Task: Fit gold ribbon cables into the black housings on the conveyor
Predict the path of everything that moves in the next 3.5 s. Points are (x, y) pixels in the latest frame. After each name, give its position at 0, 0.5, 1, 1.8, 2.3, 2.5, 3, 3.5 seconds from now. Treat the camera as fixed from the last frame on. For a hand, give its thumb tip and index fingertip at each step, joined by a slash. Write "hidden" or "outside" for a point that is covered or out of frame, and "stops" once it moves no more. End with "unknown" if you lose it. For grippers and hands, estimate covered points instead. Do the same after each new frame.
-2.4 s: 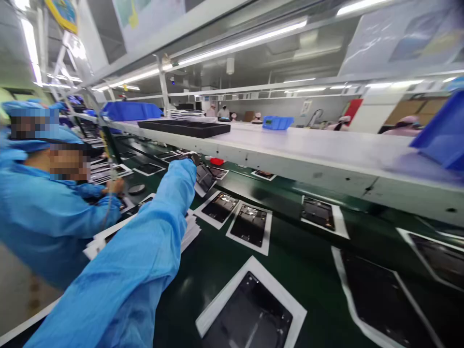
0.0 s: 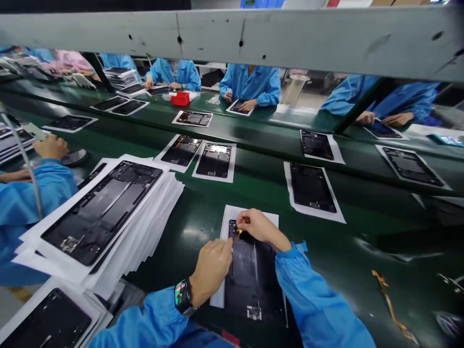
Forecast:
gold ribbon cable: (236, 237) (240, 244) (239, 244) (233, 248) (231, 248) (231, 246) (235, 243) (243, 242)
left hand: (228, 250)/(234, 242) (235, 251)/(238, 247) (235, 253)/(240, 249) (236, 258)/(241, 255) (236, 259)/(241, 255) (240, 262)/(242, 257) (233, 269)/(238, 262) (231, 270)/(234, 253)
right hand: (240, 226)/(239, 228) (236, 226)/(239, 220) (236, 229)/(238, 219) (238, 227)/(239, 217) (237, 227)/(239, 217) (238, 225)/(239, 216) (254, 252)/(253, 253) (242, 264)/(238, 266)

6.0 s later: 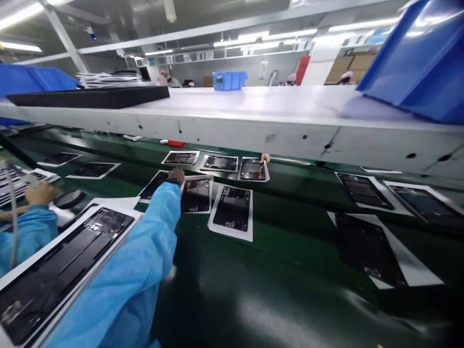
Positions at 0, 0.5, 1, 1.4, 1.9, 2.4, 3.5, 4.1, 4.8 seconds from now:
black tablet housing: (157, 186) (174, 195) (198, 210) (251, 325) outside stops
gold ribbon cable: hidden outside outside outside outside (238, 292) (237, 296) stops

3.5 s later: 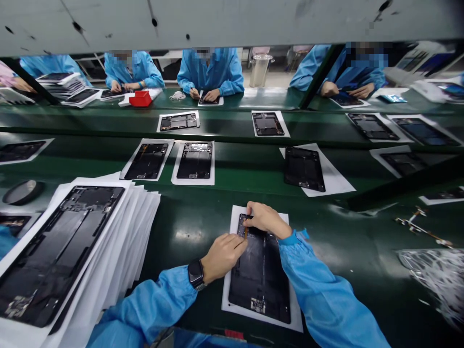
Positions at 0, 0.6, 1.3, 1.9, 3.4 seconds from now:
gold ribbon cable: (245, 233) (249, 223) (252, 223) (235, 234) (216, 240)
left hand: (243, 248)/(247, 245) (245, 249)/(249, 246) (248, 259)/(249, 246) (238, 257)/(242, 237) (238, 266)/(240, 239)
right hand: (245, 223)/(249, 215) (247, 220)/(250, 214) (255, 216)/(252, 215) (253, 249)/(255, 252) (241, 252)/(245, 258)

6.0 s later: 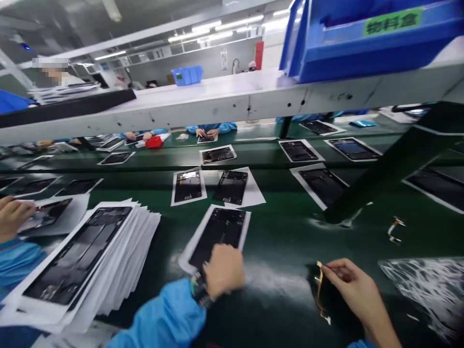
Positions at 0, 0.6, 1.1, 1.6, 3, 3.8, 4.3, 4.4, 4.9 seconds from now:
black tablet housing: (219, 237) (241, 266) stops
gold ribbon cable: (319, 292) (270, 257) (233, 230) (226, 228) (221, 233) (222, 233) (224, 234) stops
left hand: (236, 263)/(233, 264) (209, 276)/(209, 270) (228, 242)/(230, 237) unknown
right hand: (321, 264)/(325, 265) (297, 304)/(304, 308) (232, 224)/(238, 225) (235, 225)/(234, 226) (228, 228)/(231, 221) stops

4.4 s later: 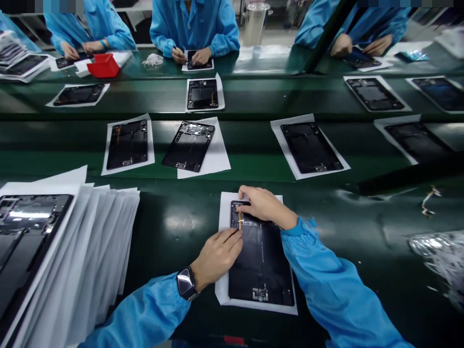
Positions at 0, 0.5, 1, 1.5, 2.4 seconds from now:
left hand: (240, 245)/(243, 241) (240, 245)/(244, 241) (238, 249)/(243, 239) (232, 256)/(237, 240) (232, 256)/(232, 235)
right hand: (238, 208)/(241, 199) (239, 208)/(241, 199) (263, 217)/(257, 220) (244, 246)/(242, 248) (233, 244)/(236, 248)

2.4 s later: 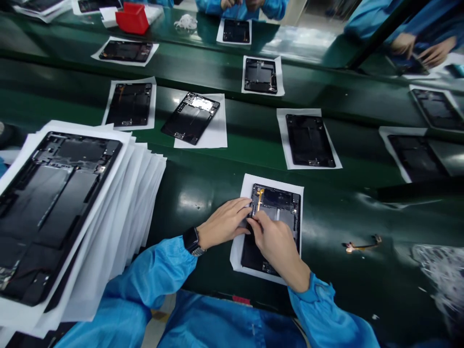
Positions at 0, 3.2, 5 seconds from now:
black tablet housing: (191, 118) hidden (273, 230)
gold ribbon cable: (259, 202) (211, 106) (211, 106)
gold ribbon cable: (362, 246) (389, 253) hidden
right hand: (254, 222)/(255, 226) (361, 251)/(353, 248) unknown

